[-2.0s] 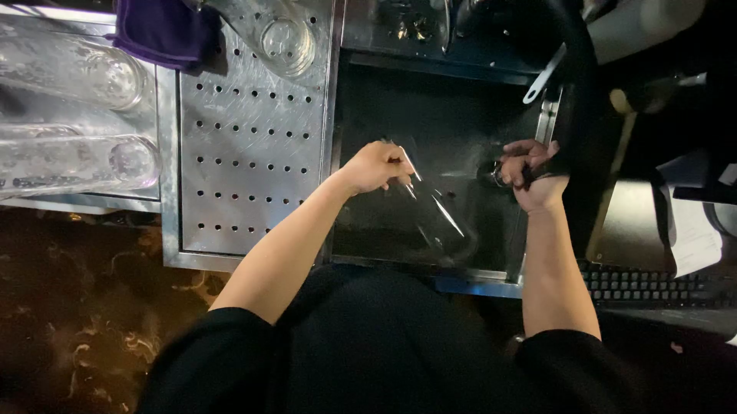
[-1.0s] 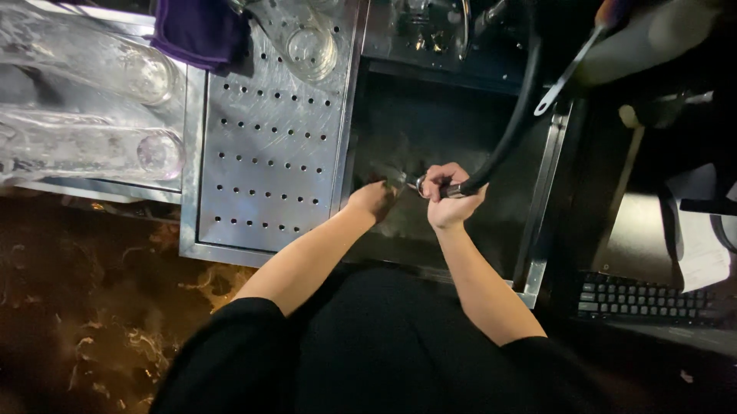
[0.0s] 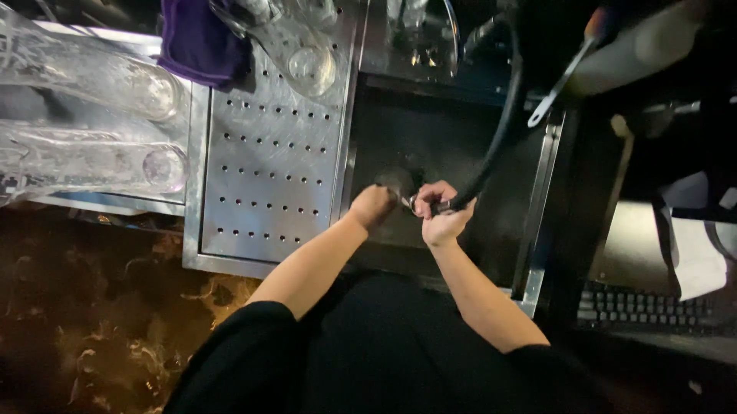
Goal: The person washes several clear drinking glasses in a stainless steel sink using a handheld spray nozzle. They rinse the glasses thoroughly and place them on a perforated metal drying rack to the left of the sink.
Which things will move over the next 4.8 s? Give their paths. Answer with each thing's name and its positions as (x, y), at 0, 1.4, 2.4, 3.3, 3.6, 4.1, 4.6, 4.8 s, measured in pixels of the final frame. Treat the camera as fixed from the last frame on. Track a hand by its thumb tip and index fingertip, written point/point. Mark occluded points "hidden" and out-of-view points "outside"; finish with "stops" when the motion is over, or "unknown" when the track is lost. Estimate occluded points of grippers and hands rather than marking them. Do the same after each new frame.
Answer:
left hand: (384, 207)/(385, 210) (394, 199)/(397, 196) (391, 193)/(392, 191) (396, 210)/(389, 219) (392, 203)/(390, 213) (391, 222)/(386, 221) (382, 210)/(385, 213) (382, 210)/(385, 212)

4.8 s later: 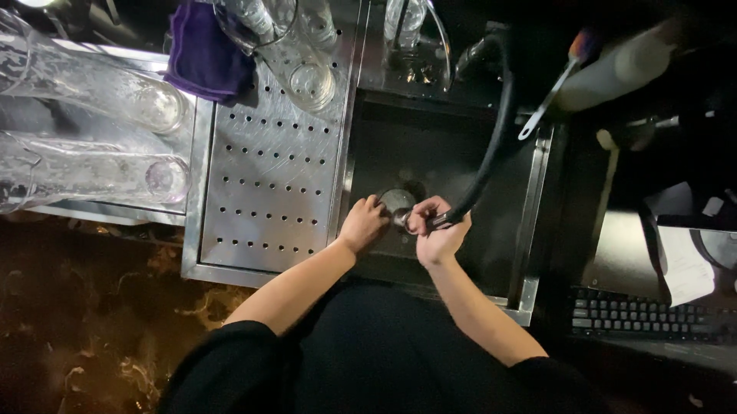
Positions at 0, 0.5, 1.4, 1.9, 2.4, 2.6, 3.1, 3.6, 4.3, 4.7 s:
spray nozzle with black hose: (420, 221) (427, 224) (432, 226) (437, 216) (440, 218) (460, 219) (514, 209) (500, 210) (497, 208) (493, 210)
clear glass pitcher: (396, 207) (396, 209) (394, 204) (396, 216) (394, 208) (380, 182) (451, 236) (486, 254) (291, 190) (244, 99)
left hand: (381, 222)/(383, 224) (394, 225)/(392, 226) (401, 226)/(396, 226) (393, 232)/(390, 240) (397, 227)/(392, 231) (388, 205)/(384, 214) (404, 190)/(413, 195) (424, 186)/(431, 193) (265, 188)/(266, 200) (224, 80)/(229, 100)
right hand: (471, 206)/(413, 211) (479, 206)/(421, 214) (485, 211)/(427, 217) (472, 201)/(433, 204) (478, 204)/(434, 209) (513, 202)/(458, 205) (534, 196)/(509, 184) (527, 201)/(502, 184) (560, 197)/(504, 193) (550, 190)/(502, 193)

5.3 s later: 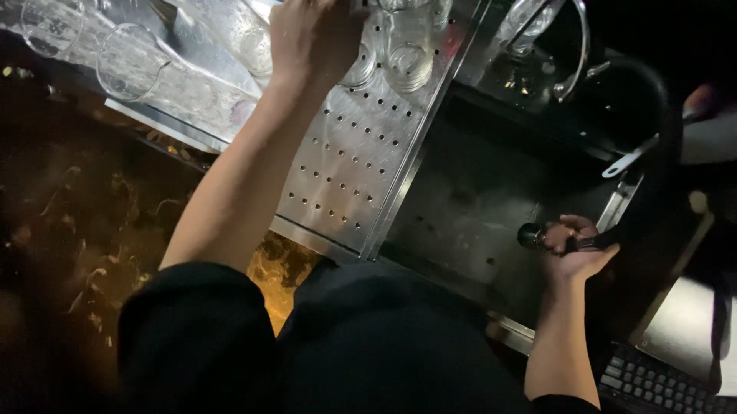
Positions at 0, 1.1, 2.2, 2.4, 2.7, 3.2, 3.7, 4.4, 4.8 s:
spray nozzle with black hose: (548, 238) (567, 239) (499, 232) (494, 232) (507, 241) (494, 234) stops
clear glass pitcher: (182, 89) (438, 191) (434, 211) (434, 210) (433, 217) (433, 212) (440, 214) stops
left hand: (359, 8)/(351, 2) (432, 212)/(414, 233) (434, 226)/(435, 222) (446, 219)/(445, 207) (446, 230)/(445, 206) (439, 224)/(435, 225) (447, 224)/(441, 233) (446, 244)/(444, 232) (457, 230)/(452, 228)
right hand: (616, 238)/(563, 223) (629, 234)/(583, 221) (566, 243)/(505, 226) (563, 235)/(500, 220) (575, 238)/(512, 225) (552, 232)/(493, 225) (548, 238)/(486, 228) stops

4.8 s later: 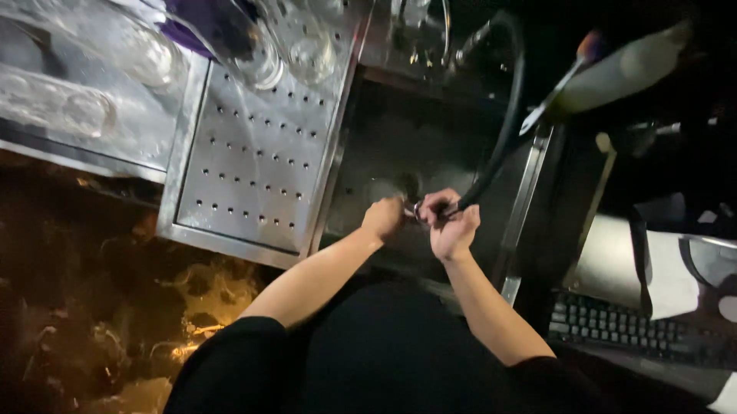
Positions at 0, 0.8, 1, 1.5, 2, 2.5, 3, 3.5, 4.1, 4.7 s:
spray nozzle with black hose: (431, 212) (400, 199) (396, 196) (433, 206) (504, 200) (500, 197) (477, 211) (454, 206) (444, 202) (439, 205)
clear glass pitcher: (389, 200) (375, 205) (367, 201) (384, 183) (430, 227) (453, 243) (394, 187) (395, 198) (391, 204) (390, 194)
left hand: (405, 214)/(402, 213) (388, 222)/(388, 220) (390, 214)/(389, 217) (384, 194)/(380, 196) (386, 185)/(392, 196) (396, 178)/(402, 192) (397, 201)/(393, 204) (393, 219)/(386, 222) (387, 228)/(383, 228) (393, 207)/(395, 209)
right hand: (481, 205)/(425, 206) (434, 191)/(390, 201) (440, 196)/(390, 205) (484, 206)/(425, 205) (560, 197)/(502, 182) (557, 196)/(500, 178) (546, 209)/(495, 212) (480, 195)/(474, 218) (459, 193)/(456, 214) (446, 194)/(448, 213)

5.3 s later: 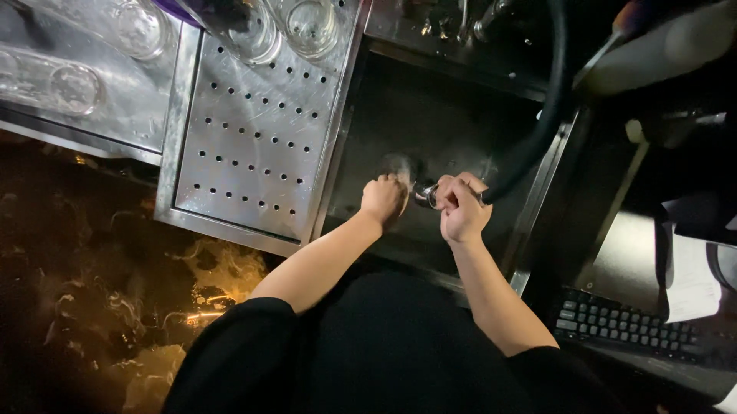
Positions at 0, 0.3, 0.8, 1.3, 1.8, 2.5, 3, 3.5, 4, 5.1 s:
spray nozzle with black hose: (439, 194) (439, 193) (440, 195) (432, 192) (436, 193) (428, 198) (431, 196) (431, 193) (432, 192) (455, 189)
clear glass pitcher: (397, 176) (398, 175) (397, 183) (407, 184) (406, 181) (401, 176) (402, 175) (402, 176) (402, 173) (451, 237)
right hand: (447, 186)/(446, 202) (446, 184)/(445, 200) (445, 179)/(446, 182) (454, 174)/(453, 196) (453, 176)/(452, 195) (436, 185)/(435, 204) (436, 182)/(432, 200) (435, 181)/(434, 196) (436, 181)/(436, 197) (525, 86)/(514, 79)

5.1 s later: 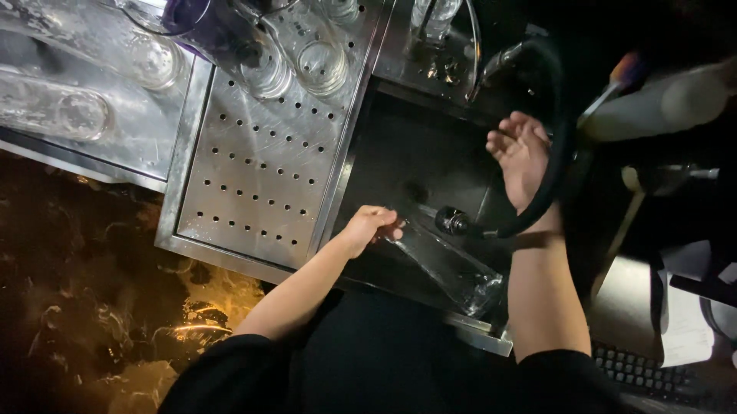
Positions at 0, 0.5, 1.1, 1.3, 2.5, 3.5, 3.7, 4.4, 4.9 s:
spray nozzle with black hose: (461, 223) (461, 223) (461, 223) (461, 223) (461, 223) (461, 223) (461, 223) (461, 223) (423, 231)
clear glass pitcher: (449, 265) (456, 288) (369, 226) (242, 153) (193, 96) stops
clear glass pitcher: (113, 37) (113, 37) (113, 37) (113, 37) (66, 52) (383, 222) (392, 197) (407, 203) (392, 218)
left hand: (394, 214)/(398, 224) (392, 211)/(400, 226) (327, 220)/(302, 241) (246, 179)/(238, 198) (43, 33)/(60, 72) (391, 252)/(375, 246) (392, 222)/(384, 223) (401, 212)/(398, 216) (396, 228)/(401, 216)
right hand: (525, 125)/(514, 117) (554, 72)/(541, 69) (553, 153)/(540, 145) (539, 180)/(520, 169) (517, 191)/(497, 186) (533, 70)/(541, 58) (524, 65)/(541, 49) (492, 163)/(462, 152) (455, 183)/(430, 176)

